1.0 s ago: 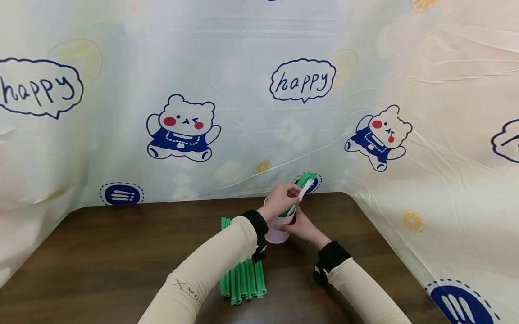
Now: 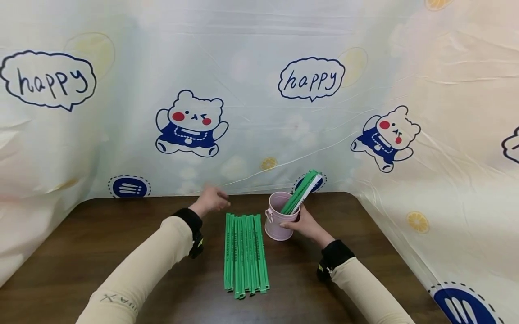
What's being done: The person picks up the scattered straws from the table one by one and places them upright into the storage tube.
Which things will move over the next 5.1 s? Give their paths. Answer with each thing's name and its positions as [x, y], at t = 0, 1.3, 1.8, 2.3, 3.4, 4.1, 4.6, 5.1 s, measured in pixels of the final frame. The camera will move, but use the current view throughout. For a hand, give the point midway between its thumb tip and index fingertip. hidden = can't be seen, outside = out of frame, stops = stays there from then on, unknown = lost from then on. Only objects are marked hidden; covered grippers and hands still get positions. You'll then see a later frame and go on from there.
green paper-wrapped straw: [227, 252] [225, 254] [217, 250] [228, 207] [298, 175] [303, 193] [306, 195] hidden
left hand: [221, 201] [219, 223] [215, 223] [226, 178] [294, 156] [302, 190] [301, 196] [251, 184]

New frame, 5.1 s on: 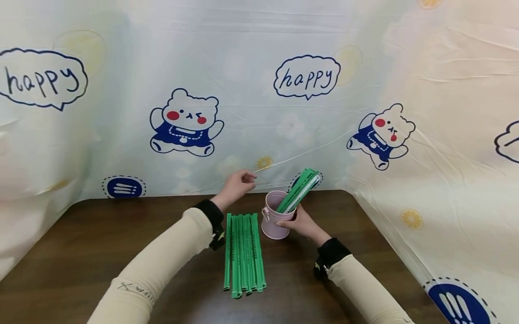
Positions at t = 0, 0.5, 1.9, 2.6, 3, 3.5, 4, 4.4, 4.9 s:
green paper-wrapped straw: [227, 252] [227, 252] [221, 249] [253, 166] [293, 172] [305, 186] [309, 192] hidden hidden
left hand: [248, 183] [219, 225] [214, 215] [243, 134] [282, 142] [295, 176] [299, 192] [278, 182] [225, 194]

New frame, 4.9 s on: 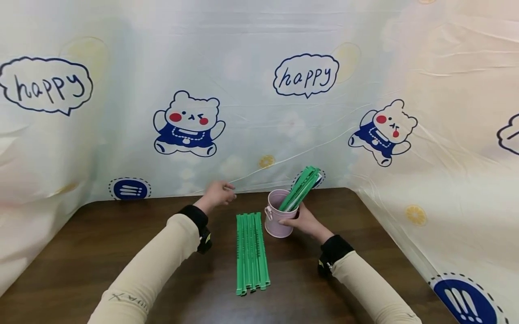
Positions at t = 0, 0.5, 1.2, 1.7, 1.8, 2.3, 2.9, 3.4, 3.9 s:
green paper-wrapped straw: [239, 255] [239, 255] [235, 254] [222, 252] [222, 253] [230, 241] [262, 144] [289, 177] [296, 191]
left hand: [228, 194] [227, 224] [227, 227] [225, 226] [225, 226] [224, 208] [251, 121] [284, 158] [293, 183]

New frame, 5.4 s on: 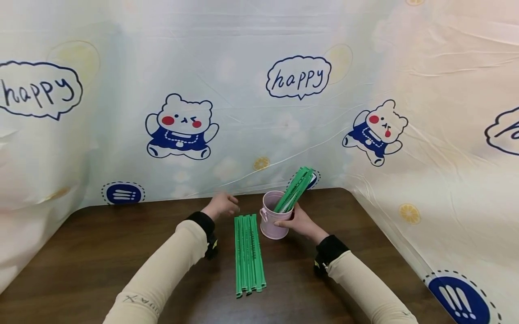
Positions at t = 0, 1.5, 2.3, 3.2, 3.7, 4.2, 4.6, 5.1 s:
green paper-wrapped straw: [237, 257] hidden [260, 163] [282, 188] [288, 191] hidden hidden hidden

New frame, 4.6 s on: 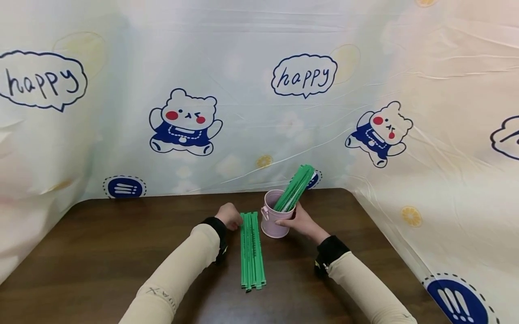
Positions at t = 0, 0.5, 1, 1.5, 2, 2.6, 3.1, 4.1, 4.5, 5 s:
green paper-wrapped straw: [242, 251] [242, 252] [237, 255] [226, 254] [234, 192] [281, 175] [290, 188] hidden hidden hidden
green paper-wrapped straw: hidden hidden [248, 255] [248, 255] [248, 255] [248, 255] [248, 255] [248, 255] [246, 253] [234, 254]
left hand: [233, 223] [234, 225] [235, 224] [229, 220] [231, 162] [273, 154] [285, 184] [238, 219] [234, 226] [233, 224]

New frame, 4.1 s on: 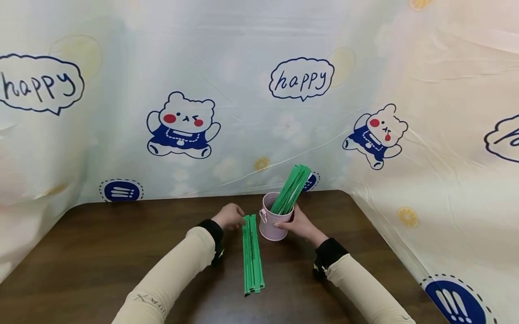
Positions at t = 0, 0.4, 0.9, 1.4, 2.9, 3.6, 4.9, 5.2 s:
green paper-wrapped straw: [246, 256] [244, 256] [232, 256] [230, 239] [239, 251] [242, 253] [240, 185] [254, 152]
left hand: [236, 222] [233, 228] [232, 227] [230, 209] [232, 203] [231, 229] [236, 162] [248, 130]

